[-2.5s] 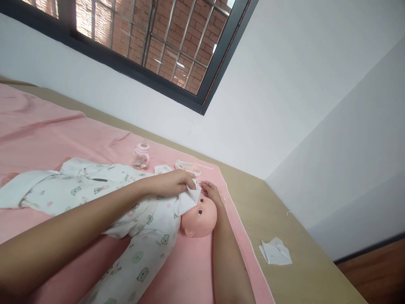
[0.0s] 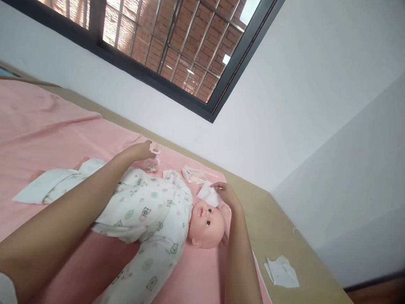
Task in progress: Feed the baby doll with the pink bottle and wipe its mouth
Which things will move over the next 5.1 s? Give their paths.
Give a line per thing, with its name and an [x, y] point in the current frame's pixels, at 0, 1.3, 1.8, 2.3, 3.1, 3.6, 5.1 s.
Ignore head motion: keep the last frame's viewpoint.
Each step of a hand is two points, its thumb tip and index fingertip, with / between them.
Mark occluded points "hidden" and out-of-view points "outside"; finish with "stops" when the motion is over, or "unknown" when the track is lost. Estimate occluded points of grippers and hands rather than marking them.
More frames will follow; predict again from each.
pink baby bottle: [151, 159] [152, 161] [157, 157] [163, 152] [196, 181] [195, 182] [232, 207]
white wiping tissue: [208, 194] [198, 173] stops
clear bottle cap: hidden [229, 194] hidden hidden [212, 168] [212, 165] [240, 198]
left hand: [155, 155]/[152, 142] [153, 164]/[155, 152] unknown
right hand: [216, 188]/[211, 187] [229, 191]/[227, 187] [222, 208]/[235, 203] [225, 205]/[236, 202] [203, 181]/[215, 157] [193, 196]/[222, 153] [231, 204]/[246, 195]

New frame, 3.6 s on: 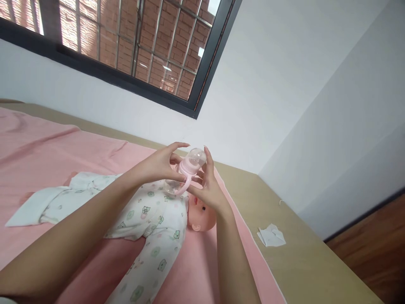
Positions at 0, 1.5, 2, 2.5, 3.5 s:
pink baby bottle: [184, 173] [224, 192] [226, 192] stops
clear bottle cap: [197, 157] [231, 184] stops
right hand: [185, 185]/[205, 146] [223, 190]/[235, 179] [224, 192]/[236, 180] [223, 190]/[239, 180] [224, 192]/[239, 181]

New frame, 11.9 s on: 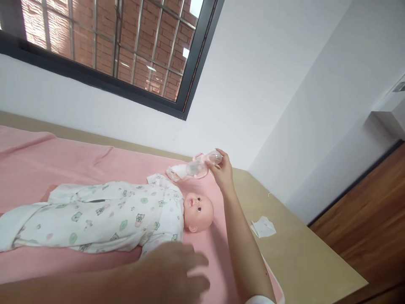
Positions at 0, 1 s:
pink baby bottle: [199, 165] [163, 182]
clear bottle cap: [215, 158] [178, 175]
right hand: [207, 160]/[215, 149] [167, 185]/[177, 166]

